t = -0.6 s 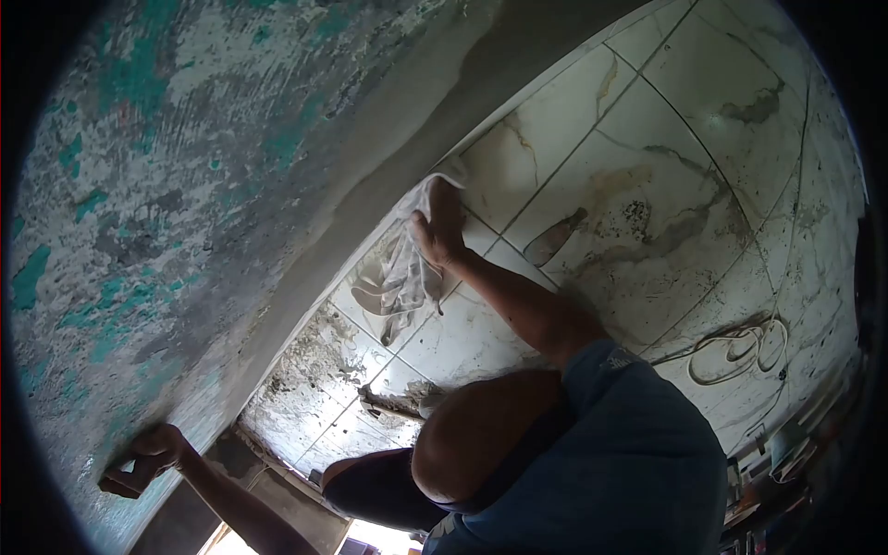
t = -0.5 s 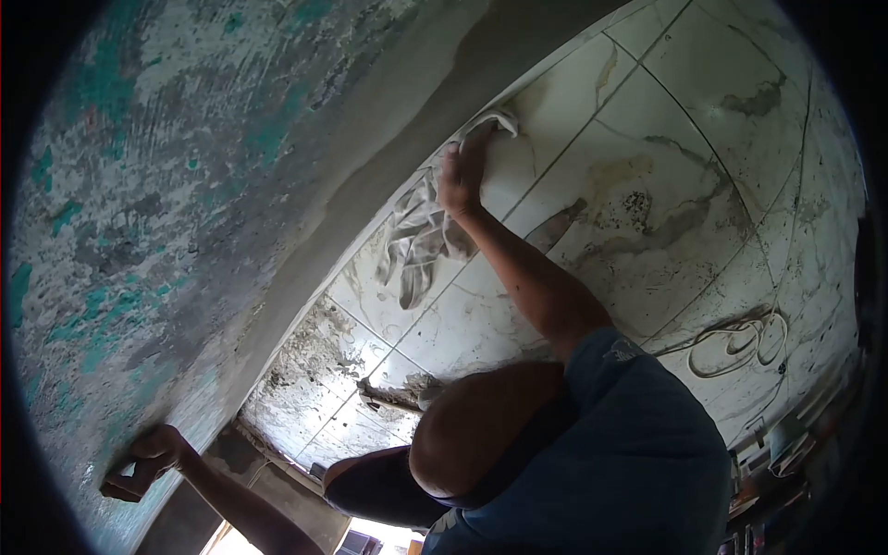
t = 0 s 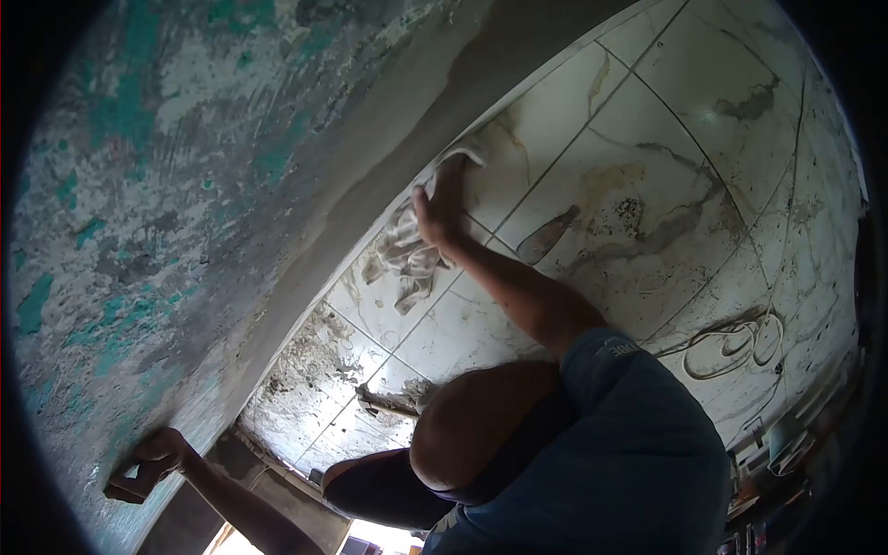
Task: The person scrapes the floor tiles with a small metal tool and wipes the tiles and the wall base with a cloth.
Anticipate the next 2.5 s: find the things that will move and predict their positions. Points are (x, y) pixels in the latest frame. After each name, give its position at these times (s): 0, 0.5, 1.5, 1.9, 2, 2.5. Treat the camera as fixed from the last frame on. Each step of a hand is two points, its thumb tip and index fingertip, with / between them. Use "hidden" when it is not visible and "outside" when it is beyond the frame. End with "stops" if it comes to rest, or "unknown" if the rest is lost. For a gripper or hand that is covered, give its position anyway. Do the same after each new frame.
dirty white cloth: (413, 239) (523, 137) (577, 113) (597, 105) (566, 154) (549, 130)
right hand: (412, 194)/(448, 160) (584, 46)/(599, 34) unknown

